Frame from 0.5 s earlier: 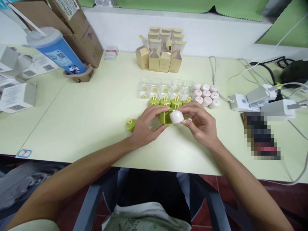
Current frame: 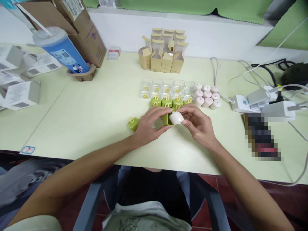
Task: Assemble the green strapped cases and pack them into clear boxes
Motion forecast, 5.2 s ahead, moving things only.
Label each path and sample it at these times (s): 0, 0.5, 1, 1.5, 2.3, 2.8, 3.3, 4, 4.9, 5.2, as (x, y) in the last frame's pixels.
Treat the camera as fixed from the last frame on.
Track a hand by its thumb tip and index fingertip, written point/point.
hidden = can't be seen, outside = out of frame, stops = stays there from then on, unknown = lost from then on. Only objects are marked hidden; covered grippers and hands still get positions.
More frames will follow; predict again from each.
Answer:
green strapped case: (167, 119) (165, 121) (172, 118) (175, 114) (170, 118) (171, 117) (174, 117) (168, 117) (169, 115) (172, 118)
white earbud case: (176, 118) (173, 120) (178, 119) (176, 120) (172, 124) (173, 124) (179, 120) (174, 117) (174, 116) (172, 125)
left hand: (174, 127)/(175, 112) (174, 127)/(174, 114) (173, 123)/(170, 113) (169, 121)/(172, 116) (166, 123)/(172, 116) (166, 124)/(172, 116) (173, 128)/(178, 112) (173, 124)/(175, 109) (173, 125)/(174, 108) (175, 130)/(179, 107)
right hand: (179, 121)/(177, 113) (177, 126)/(176, 115) (173, 127)/(169, 113) (171, 127)/(166, 114) (169, 130)/(169, 119) (169, 131)/(171, 117) (173, 129)/(176, 113) (174, 127)/(176, 105) (175, 125)/(177, 108) (180, 123)/(173, 119)

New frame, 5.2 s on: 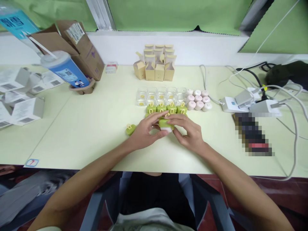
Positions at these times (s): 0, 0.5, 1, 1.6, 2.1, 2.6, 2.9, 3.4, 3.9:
green strapped case: (166, 123) (134, 106) (139, 109) (140, 108) stops
left hand: (170, 133)/(171, 112) (140, 113)/(138, 100) (145, 116)/(138, 106) (146, 113)/(140, 105) (143, 114)/(142, 105) (145, 112)/(140, 105) (144, 112)/(140, 105) (144, 112)/(141, 105) (136, 100)/(133, 94)
right hand: (174, 126)/(165, 123) (181, 121)/(173, 118) (180, 122)/(172, 123) (180, 123)/(173, 127) stops

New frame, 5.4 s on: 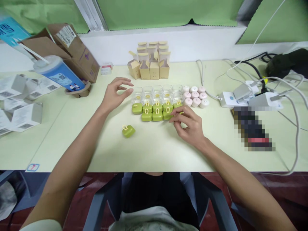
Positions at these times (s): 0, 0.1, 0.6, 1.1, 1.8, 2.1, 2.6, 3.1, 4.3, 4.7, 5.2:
green strapped case: (128, 132) (128, 132) (128, 132) (128, 132) (128, 132) (128, 132) (129, 132) (149, 117) (153, 126) (154, 124) (161, 119)
white earbud case: (205, 103) (205, 103) (205, 103) (205, 103) (205, 103) (204, 103) (204, 102) (183, 104) (161, 125) (160, 125) (164, 126)
left hand: (134, 91)/(133, 87) (136, 100)/(134, 97) (138, 108)/(137, 109) (138, 104)/(136, 106) (131, 100)/(132, 98) (130, 100)/(131, 98) (134, 140)/(137, 126) (157, 132)/(154, 111) (162, 136)/(159, 116) (161, 138)/(161, 115) (158, 131)/(162, 116)
right hand: (177, 119)/(170, 124) (176, 119)/(169, 124) (177, 119)/(169, 124) (176, 120)/(168, 125) (176, 120)/(168, 124) (197, 105)/(188, 106) (200, 109)/(208, 93) (182, 107)/(185, 98) (163, 127)/(158, 120) (158, 135)/(158, 118) (161, 134)/(157, 124)

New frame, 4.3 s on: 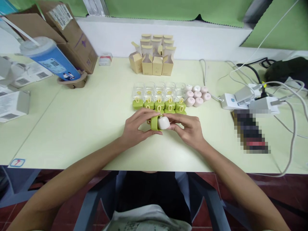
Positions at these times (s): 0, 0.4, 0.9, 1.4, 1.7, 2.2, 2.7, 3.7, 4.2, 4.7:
green strapped case: (155, 123) (156, 122) (164, 117) (165, 118) (166, 118) (165, 118) (159, 120) (167, 115) (167, 115) (169, 113)
white earbud case: (164, 123) (163, 123) (168, 124) (166, 127) (165, 127) (167, 125) (169, 122) (172, 117) (172, 117) (175, 114)
left hand: (164, 135)/(162, 114) (163, 136)/(164, 113) (161, 129)/(166, 114) (159, 123)/(163, 117) (160, 123)/(163, 117) (161, 120)/(165, 115) (158, 117)/(165, 114) (141, 110)/(138, 107) (130, 95)/(129, 85) (141, 94)/(136, 89)
right hand: (166, 126)/(161, 117) (161, 133)/(161, 116) (163, 133)/(161, 122) (159, 133)/(159, 122) (160, 132)/(159, 122) (160, 130)/(160, 119) (162, 127)/(160, 116) (167, 121)/(168, 111) (167, 121)/(168, 112) (169, 118)/(171, 109)

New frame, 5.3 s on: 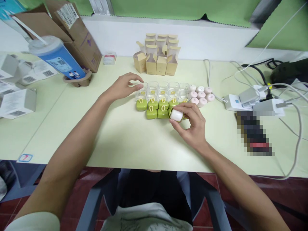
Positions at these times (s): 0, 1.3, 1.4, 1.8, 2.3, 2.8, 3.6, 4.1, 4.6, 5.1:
green strapped case: (171, 114) (154, 128) (152, 129) (133, 123) (134, 122) (141, 116) stops
white earbud case: (177, 116) hidden hidden hidden (134, 127) (141, 121) (141, 119) hidden hidden hidden
green strapped case: (152, 114) (152, 114) (152, 114) (152, 114) (152, 114) (152, 114) (152, 114) (152, 114) (151, 122) (154, 142)
green strapped case: (153, 105) (153, 105) (153, 105) (153, 105) (153, 105) (153, 105) (153, 105) (153, 106) (153, 114) (158, 132)
left hand: (143, 87)/(143, 84) (143, 102)/(141, 102) (143, 101)/(141, 100) (124, 104)/(125, 106) (135, 124)/(137, 118) (139, 118)/(140, 113) (140, 117)/(139, 112) (156, 108)/(156, 104) (153, 118)/(156, 116) (154, 136)/(159, 134)
right hand: (171, 120)/(173, 111) (160, 134)/(153, 131) (157, 137)/(148, 133) (137, 124)/(132, 123) (174, 118)/(167, 119) (176, 118)/(170, 119) (173, 120)/(167, 120) (177, 115)/(171, 115) (178, 113)/(172, 113) (165, 117)/(162, 116)

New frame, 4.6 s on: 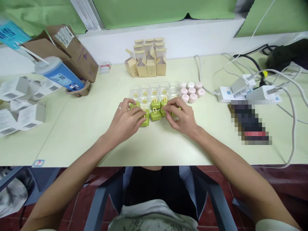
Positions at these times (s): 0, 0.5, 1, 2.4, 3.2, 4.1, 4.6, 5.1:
green strapped case: (144, 121) (147, 140) (146, 140) (146, 147) (148, 108) (150, 117) (157, 112) (159, 114)
green strapped case: (145, 114) (149, 130) stops
pale pink earbud case: (193, 98) (193, 98) (193, 98) (193, 100) (162, 107) (156, 116) (157, 121) (159, 121)
left hand: (144, 117)/(148, 115) (146, 134)/(151, 132) (140, 139)/(144, 135) (146, 153)/(147, 145) (153, 118)/(149, 98) (157, 129)/(154, 109) (151, 120)/(153, 107) (152, 118)/(159, 108)
right hand: (167, 111)/(161, 111) (156, 116)/(154, 115) (157, 116)/(151, 113) (193, 100)/(194, 97) (161, 114)/(163, 101) (157, 120)/(157, 110) (154, 125)/(152, 119) (154, 125)/(151, 119)

